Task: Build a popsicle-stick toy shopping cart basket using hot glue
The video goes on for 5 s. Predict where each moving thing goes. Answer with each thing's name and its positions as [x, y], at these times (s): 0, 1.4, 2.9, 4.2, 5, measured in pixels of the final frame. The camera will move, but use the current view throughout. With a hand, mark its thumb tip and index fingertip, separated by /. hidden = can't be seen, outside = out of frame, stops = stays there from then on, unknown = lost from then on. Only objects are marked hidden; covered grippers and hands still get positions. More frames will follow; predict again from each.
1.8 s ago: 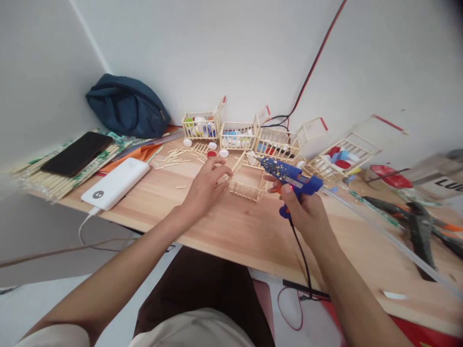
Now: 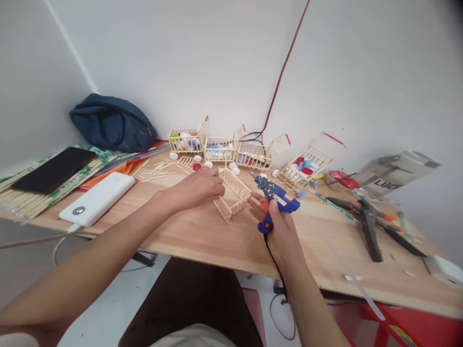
blue hot glue gun: [274, 196] [282, 203] [282, 168] [272, 191] [276, 194]
unfinished wooden stick basket frame: [231, 194] [228, 201] hidden hidden [222, 195]
left hand: [222, 194]/[218, 199] [248, 192]/[246, 196] [245, 190]/[251, 193] unknown
right hand: [271, 200]/[258, 194] [280, 207]/[266, 209] [294, 169]/[270, 172] [272, 195]/[257, 197] [276, 196]/[265, 206]

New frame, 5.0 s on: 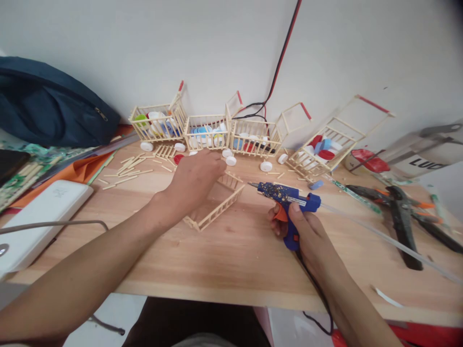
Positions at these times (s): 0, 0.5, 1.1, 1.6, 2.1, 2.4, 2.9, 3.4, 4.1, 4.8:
blue hot glue gun: [289, 199] [286, 198] [284, 197] [282, 195] stops
right hand: [290, 203]/[272, 214] [287, 202]/[268, 213] [284, 201]/[267, 213] [282, 199]/[267, 213] [281, 198]/[267, 213] [279, 197]/[266, 213] [278, 197]/[267, 216] [277, 198]/[268, 217] [277, 201]/[270, 224] [276, 201]/[270, 224]

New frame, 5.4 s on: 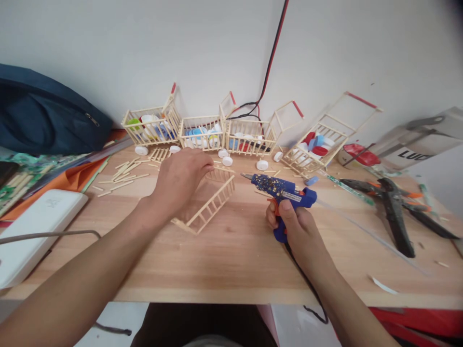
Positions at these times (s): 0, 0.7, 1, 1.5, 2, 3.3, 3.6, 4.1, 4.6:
blue hot glue gun: [284, 192] [278, 194] [279, 193] [279, 194] [279, 194] [278, 194] [299, 196] [354, 204] [351, 196]
right hand: [279, 198]/[271, 219] [272, 198]/[269, 222] [271, 197]/[271, 223] [273, 199]/[271, 224] [271, 199]/[273, 225] [270, 200]/[272, 225] [284, 207]/[284, 200] [356, 216]/[354, 204] [350, 207]/[345, 194]

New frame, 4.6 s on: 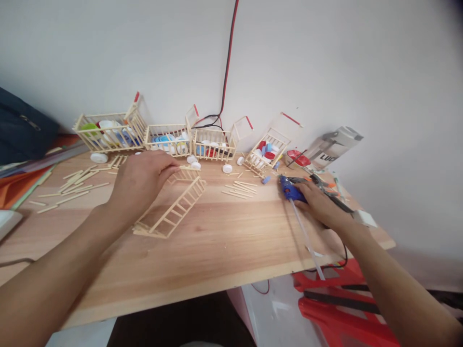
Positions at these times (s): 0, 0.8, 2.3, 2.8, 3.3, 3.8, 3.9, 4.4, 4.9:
unfinished wooden stick basket frame: [171, 201] [171, 204] [159, 208] [160, 208] [153, 208] [154, 210] [154, 211] [151, 214] [152, 217]
left hand: [180, 167]/[178, 170] [177, 166]/[178, 169] [142, 177]/[159, 175] [146, 183]/[155, 177] [162, 202]/[159, 166] [158, 215]/[164, 184] [159, 216]/[164, 179] [158, 167]/[171, 169] [157, 179]/[181, 182]
right hand: [293, 199]/[290, 189] [188, 203]/[198, 194] [181, 205]/[192, 172] [179, 208]/[188, 173] [178, 215]/[184, 177] [182, 222]/[184, 179] [182, 224]/[183, 180] [180, 227]/[179, 183] [178, 231]/[176, 185]

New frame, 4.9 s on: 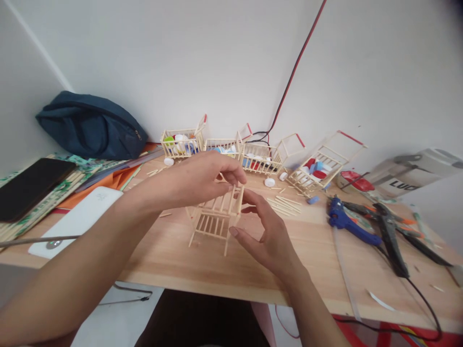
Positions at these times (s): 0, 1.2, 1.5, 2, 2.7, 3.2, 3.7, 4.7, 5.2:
unfinished wooden stick basket frame: [218, 212] [217, 211] [217, 210] [219, 206] [219, 204] [218, 209] [226, 206] stops
left hand: [228, 183]/[244, 188] [234, 181]/[246, 185] [233, 168]/[238, 155] [226, 207]/[230, 200] [227, 207]/[237, 197] [211, 194]/[211, 166] [222, 186]/[223, 195] [223, 186]/[224, 192] [228, 180]/[227, 179]
right hand: [233, 229]/[238, 190] [233, 225]/[238, 190] [234, 221]/[238, 187] [233, 220]/[238, 185] [233, 220]/[238, 188] [240, 203]/[243, 184] [247, 199]/[241, 194] [248, 201]/[245, 206] [253, 187]/[252, 199]

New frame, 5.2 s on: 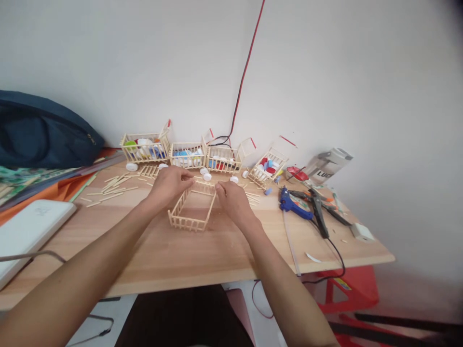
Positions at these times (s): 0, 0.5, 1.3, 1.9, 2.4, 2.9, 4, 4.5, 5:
left hand: [194, 181]/[194, 181] [192, 181]/[195, 183] [206, 184]/[210, 179] [215, 186]/[217, 190] [215, 185]/[217, 187] [210, 175]/[215, 172] [178, 180]/[184, 180] [186, 187]/[193, 193] [178, 176]/[184, 170]
right hand: [218, 185]/[217, 196] [219, 187]/[214, 192] [226, 191]/[219, 187] [220, 194]/[217, 192] [214, 195]/[215, 193] [214, 196]/[217, 189] [205, 181]/[204, 178] [200, 184]/[209, 193] [211, 180]/[216, 186]

